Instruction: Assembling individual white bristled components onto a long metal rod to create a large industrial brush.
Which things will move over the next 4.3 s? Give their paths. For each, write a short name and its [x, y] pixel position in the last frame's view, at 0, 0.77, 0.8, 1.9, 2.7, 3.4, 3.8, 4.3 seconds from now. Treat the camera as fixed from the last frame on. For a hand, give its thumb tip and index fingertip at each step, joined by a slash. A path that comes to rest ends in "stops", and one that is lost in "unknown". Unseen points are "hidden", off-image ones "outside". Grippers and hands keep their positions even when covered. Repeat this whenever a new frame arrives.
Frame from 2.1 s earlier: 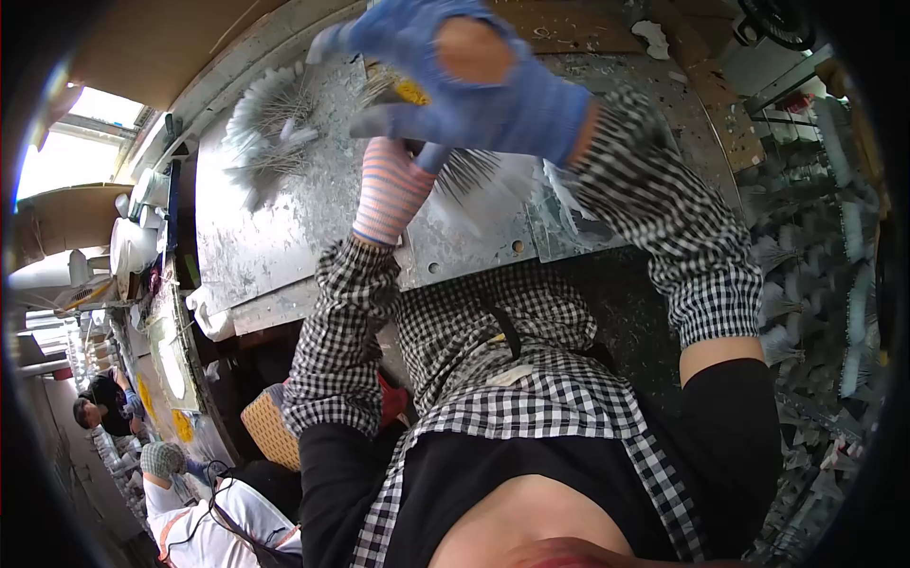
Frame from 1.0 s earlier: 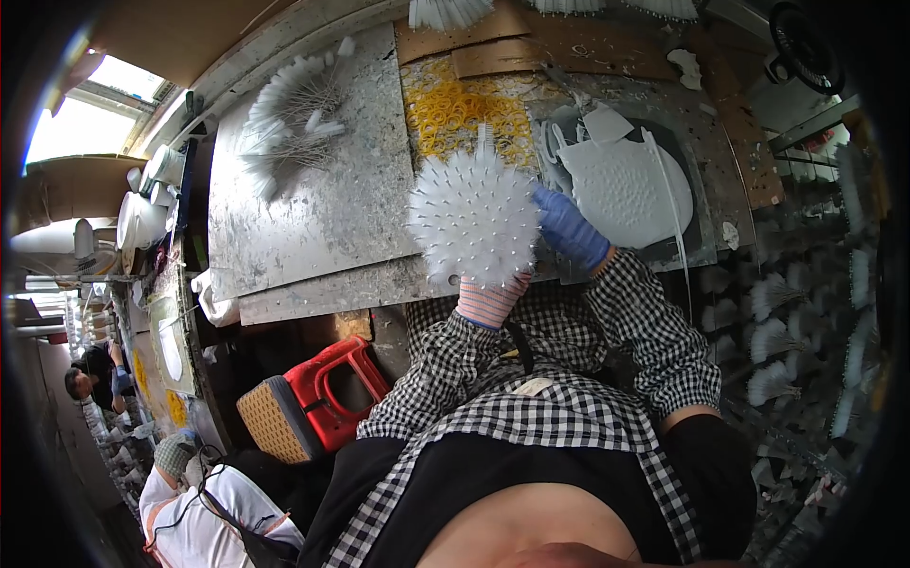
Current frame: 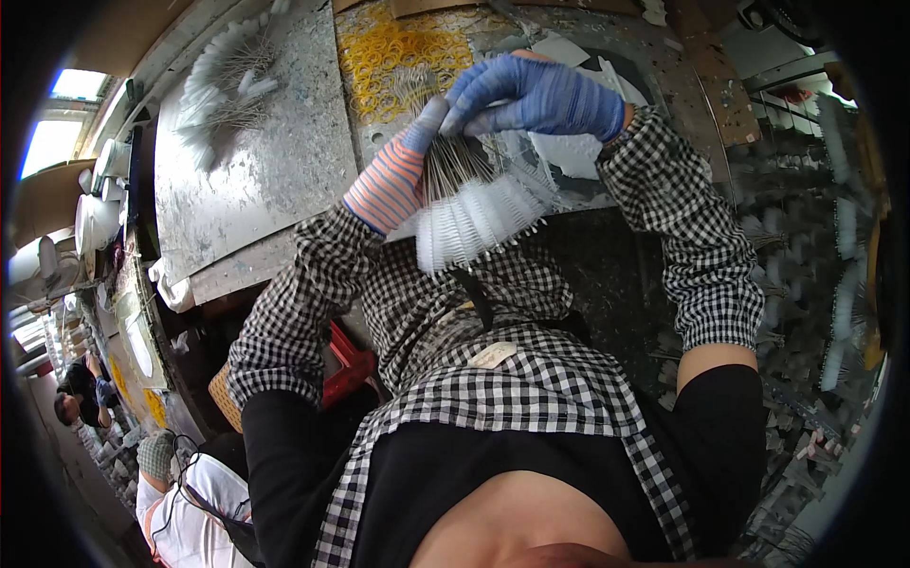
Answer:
banded bundle of white wire-stem brushes: [458, 177] [502, 102] [506, 104] [603, 102] [498, 82] [509, 84] [526, 85] hidden
left hand: [430, 96]/[473, 109] [553, 19]/[547, 11] [564, 24]/[558, 13] [605, 91]/[630, 70] outside outside [587, 3]/outside [584, 50]/[606, 22]
right hand: [476, 134]/[455, 128] [538, 114]/[548, 90] [542, 112]/[552, 88] [573, 114]/[571, 96] [542, 79]/[555, 66] [545, 76]/[548, 58] [551, 76]/[567, 54] [556, 93]/[559, 70]

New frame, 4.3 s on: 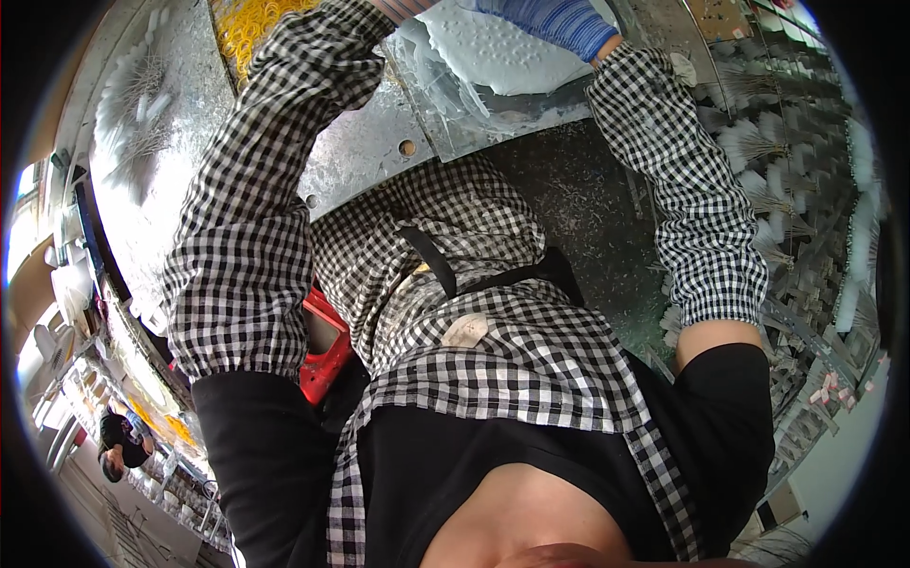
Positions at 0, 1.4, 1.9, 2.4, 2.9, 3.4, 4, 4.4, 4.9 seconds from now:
banded bundle of white wire-stem brushes: hidden hidden [569, 15] outside [352, 97] [351, 117] [287, 153] [293, 123] [328, 60]
left hand: outside outside outside outside [364, 135]/[379, 104] [333, 137]/[363, 100] [227, 117]/[233, 96] [260, 61]/[267, 39] outside
right hand: [479, 3]/outside [480, 5]/outside [485, 19]/outside [502, 9]/outside [473, 453]/[544, 364] outside/[526, 521] [322, 124]/[279, 84] [394, 129]/[378, 110] [379, 83]/[393, 46]

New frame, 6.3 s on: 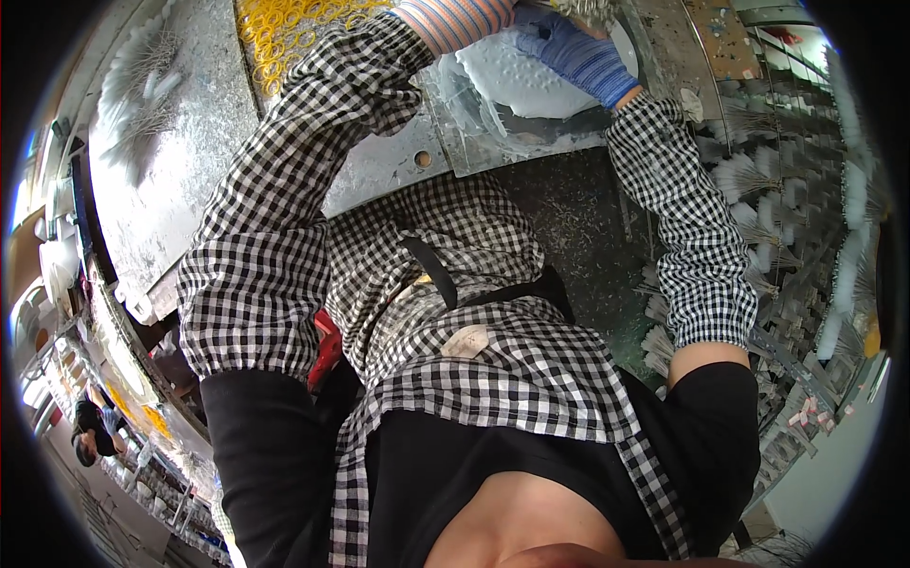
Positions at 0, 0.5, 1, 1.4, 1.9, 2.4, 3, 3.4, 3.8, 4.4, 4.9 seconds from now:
banded bundle of white wire-stem brushes: [547, 11] [582, 36] outside [394, 78] [384, 133] [325, 174] [233, 218] [206, 231] [238, 178] [289, 78] outside
left hand: [539, 8]/outside [566, 9]/[590, 5] [512, 0]/outside [290, 77]/[370, 23] [417, 118]/[435, 91] [284, 187]/[262, 152] [202, 217]/[195, 175] [214, 220]/[187, 164] [235, 168]/[216, 106] [282, 71]/[280, 13] outside
right hand: [516, 40]/[510, 11] [509, 49]/[517, 35] [569, 46]/[565, 28] [674, 85]/[668, 76] [585, 101]/[589, 103] [518, 127]/[525, 126] [166, 245]/[162, 202] [258, 214]/[227, 230] [316, 156]/[302, 154] [330, 96]/[344, 65] [534, 7]/outside

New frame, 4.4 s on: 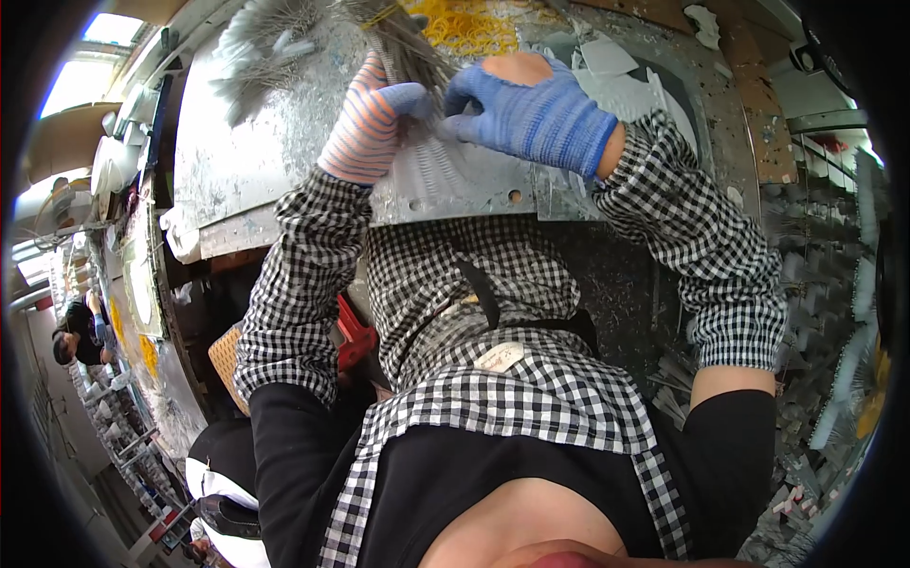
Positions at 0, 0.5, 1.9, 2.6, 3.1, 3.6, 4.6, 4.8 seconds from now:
banded bundle of white wire-stem brushes: [424, 99] [606, 50] [524, 102] [456, 176] [449, 182] [465, 179] [491, 103] [553, 86]
left hand: [421, 91]/[429, 45] [626, 67]/[647, 37] [445, 82]/[456, 54] [425, 152]/[494, 133] [427, 169]/[481, 147] [376, 152]/[416, 130] [505, 36]/[508, 16] [621, 51]/[622, 32]
right hand: [453, 125]/[464, 106] [609, 100]/[612, 76] [771, 221]/[773, 196] [665, 187]/[657, 174] [653, 198]/[647, 186] [640, 193]/[631, 176] [545, 143]/[541, 113] [586, 117]/[584, 92]

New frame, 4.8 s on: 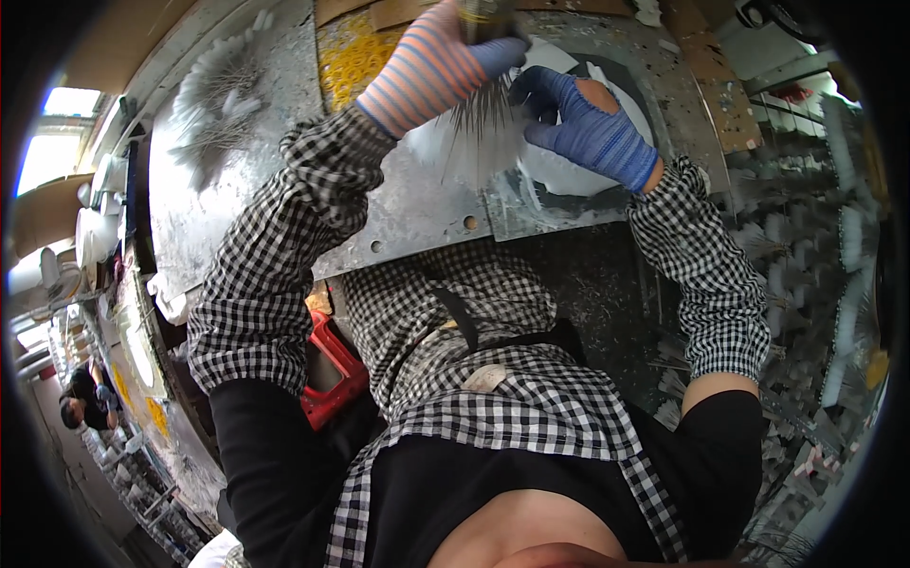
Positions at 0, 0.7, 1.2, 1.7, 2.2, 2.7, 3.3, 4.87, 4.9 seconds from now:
banded bundle of white wire-stem brushes: [476, 99] [531, 89] [472, 128] [466, 228] [124, 159] [139, 148] [137, 158] outside outside
left hand: [527, 46]/[527, 27] [561, 124]/[598, 106] [512, 87]/[497, 53] [412, 178]/[465, 164] [147, 87]/[151, 83] [144, 91]/[150, 88] [147, 91]/[159, 89] outside outside
right hand: [521, 123]/[517, 98] [545, 133]/[534, 109] [587, 102]/[584, 83] [414, 3]/outside [172, 4]/outside [144, 61]/[153, 51] [137, 71]/[144, 61] outside outside

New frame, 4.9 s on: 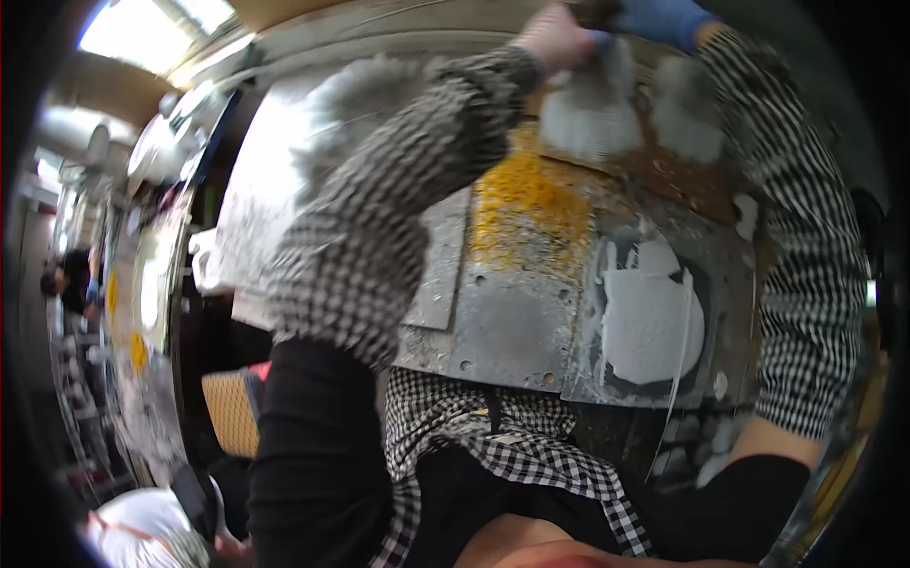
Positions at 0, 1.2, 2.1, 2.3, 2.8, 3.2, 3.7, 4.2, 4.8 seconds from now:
banded bundle of white wire-stem brushes: [590, 92] [553, 117] stops
small bunch of loose white wire-stem brushes: hidden [336, 242] [295, 229] [302, 234] [288, 268] [329, 214] [317, 215] [292, 171] [330, 166]
large bunch of loose white wire-stem brushes: [363, 92] [363, 92] [363, 92] [363, 92] [363, 92] [363, 92] [363, 92] [366, 108] [354, 128]
left hand: [617, 35]/[614, 22] [347, 229]/[358, 211] [304, 208]/[302, 187] [301, 225]/[297, 217] [311, 279]/[313, 274] [348, 203]/[355, 195] [336, 222]/[348, 207] [303, 174]/[313, 165] [359, 159]/[367, 142]
right hand: [599, 25]/outside [418, 233]/[398, 209] [349, 238]/[347, 214] [358, 204]/[307, 174] [386, 172]/[389, 166] [385, 163]/[384, 151] [375, 212]/[372, 205] [416, 110]/[422, 106] [389, 139]/[381, 128]

